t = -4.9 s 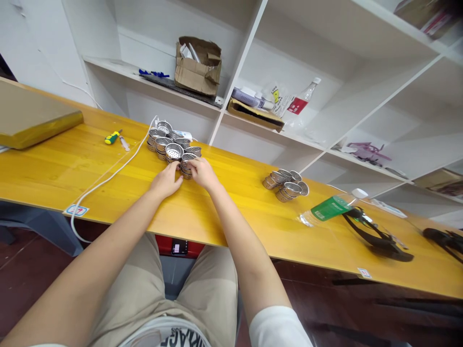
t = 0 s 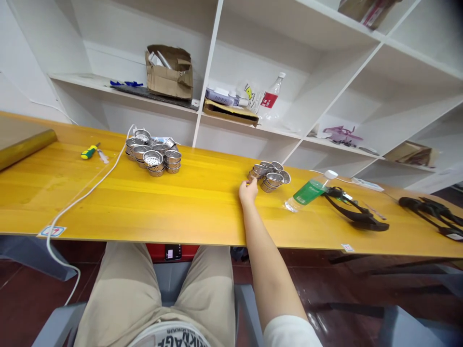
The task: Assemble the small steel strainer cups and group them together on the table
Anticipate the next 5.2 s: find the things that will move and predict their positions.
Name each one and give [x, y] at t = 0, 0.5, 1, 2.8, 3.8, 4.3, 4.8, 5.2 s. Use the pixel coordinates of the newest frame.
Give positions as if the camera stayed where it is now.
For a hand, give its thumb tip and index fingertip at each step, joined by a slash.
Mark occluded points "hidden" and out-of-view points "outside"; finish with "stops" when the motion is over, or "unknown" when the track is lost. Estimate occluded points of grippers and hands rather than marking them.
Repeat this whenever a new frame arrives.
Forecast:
steel strainer cup: hidden hidden hidden [182, 172] [180, 180] [180, 177] [181, 181] [183, 184]
right hand: [245, 183]/[248, 178] [251, 175]/[263, 170] [248, 176]/[251, 176] [181, 183]/[178, 181] [187, 172]/[193, 185] [201, 166]/[199, 175] [194, 186]/[192, 189] [198, 179]/[199, 172]

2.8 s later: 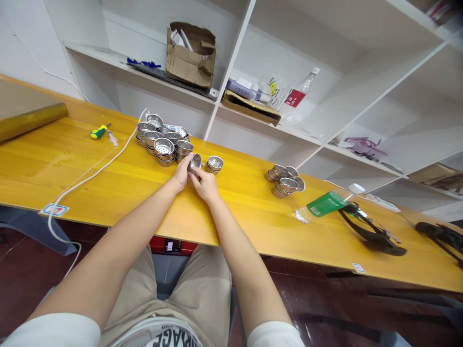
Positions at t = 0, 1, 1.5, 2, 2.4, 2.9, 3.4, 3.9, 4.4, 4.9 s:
steel strainer cup: [195, 162] [193, 171] [192, 167] [192, 173] [193, 177] stops
steel strainer cup: [215, 163] [215, 163] [215, 163] [215, 163] [215, 163] [214, 163] [192, 157] [190, 162] [194, 166] [195, 166]
right hand: [191, 174]/[188, 172] [199, 163]/[203, 178] [214, 159]/[211, 168] [203, 179]/[201, 181] [209, 172]/[211, 165] [213, 167]/[211, 165] [190, 168]/[192, 166] [191, 173]/[197, 172] [203, 162]/[207, 174] [202, 163]/[208, 178]

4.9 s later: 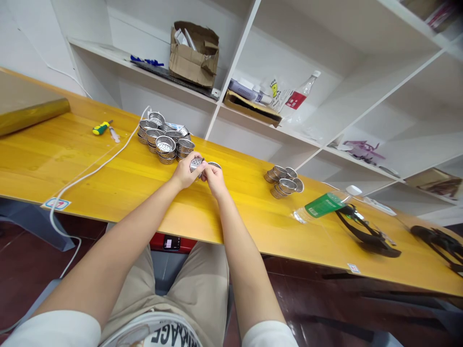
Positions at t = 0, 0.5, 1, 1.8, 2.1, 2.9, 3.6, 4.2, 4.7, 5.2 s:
steel strainer cup: [196, 164] [196, 163] [193, 161] [192, 167] [192, 168] [194, 167] [194, 168] [185, 162] stops
steel strainer cup: [215, 166] [215, 166] [215, 166] [215, 166] [215, 166] [215, 166] [215, 169] [211, 155] [200, 157] [206, 165]
left hand: [205, 164]/[202, 160] [203, 162]/[200, 160] [194, 155]/[192, 154] [186, 161]/[191, 160] [186, 161]/[191, 161] [200, 172]/[199, 160] [199, 172]/[199, 161] [202, 169]/[206, 147] [197, 163]/[202, 151] [205, 169]/[211, 156]
right hand: [203, 161]/[208, 176] [203, 161]/[208, 175] [230, 153]/[223, 169] [210, 163]/[206, 170] [207, 168]/[203, 173] [199, 176]/[201, 175] [208, 174]/[211, 170] [203, 164]/[201, 162] [195, 167]/[195, 167] [204, 162]/[206, 173]

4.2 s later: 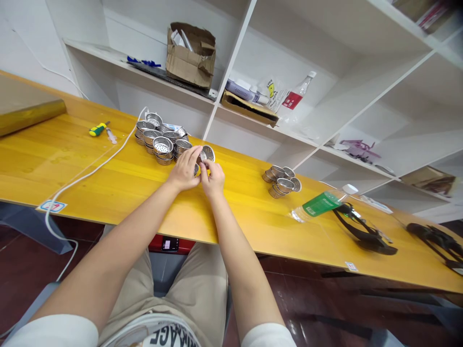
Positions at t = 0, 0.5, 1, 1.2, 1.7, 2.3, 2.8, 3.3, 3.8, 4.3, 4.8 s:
steel strainer cup: [207, 155] [197, 158] [203, 166] [204, 165] [203, 168] [203, 169] [192, 157] [191, 163] [191, 163] [193, 163] [206, 164]
left hand: [199, 169]/[203, 148] [194, 164]/[199, 151] [203, 169]/[209, 156] [203, 170]/[209, 156] [203, 173]/[209, 158] [202, 175]/[208, 157] [199, 163]/[189, 145] [198, 168]/[190, 162] [199, 169]/[191, 153] [200, 171]/[192, 150] [196, 168]/[200, 162]
right hand: [201, 164]/[199, 162] [193, 168]/[193, 167] [202, 163]/[203, 174] [203, 162]/[205, 173] [203, 159]/[207, 171] [206, 158]/[210, 169] [232, 154]/[227, 164] [214, 165]/[212, 170] [203, 174]/[204, 177] [208, 174]/[205, 173] [199, 173]/[210, 162]

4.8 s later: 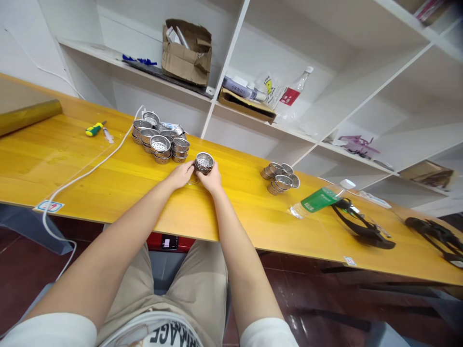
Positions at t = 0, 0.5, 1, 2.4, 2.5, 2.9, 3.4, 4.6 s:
steel strainer cup: [204, 162] [218, 164] [217, 164] [217, 163] [217, 163] [217, 163] [217, 163] [194, 159]
left hand: [194, 167]/[198, 161] [199, 187]/[199, 177] [197, 184]/[204, 184] [199, 183]/[204, 183] [199, 183]/[204, 183] [199, 183]/[204, 183] [199, 183]/[204, 183] [190, 153]/[192, 154]
right hand: [197, 172]/[207, 161] [207, 170]/[220, 164] [208, 169]/[221, 164] [208, 182]/[205, 184] [208, 182]/[205, 184] [207, 183]/[205, 185] [208, 181]/[208, 185] [195, 164]/[195, 166]

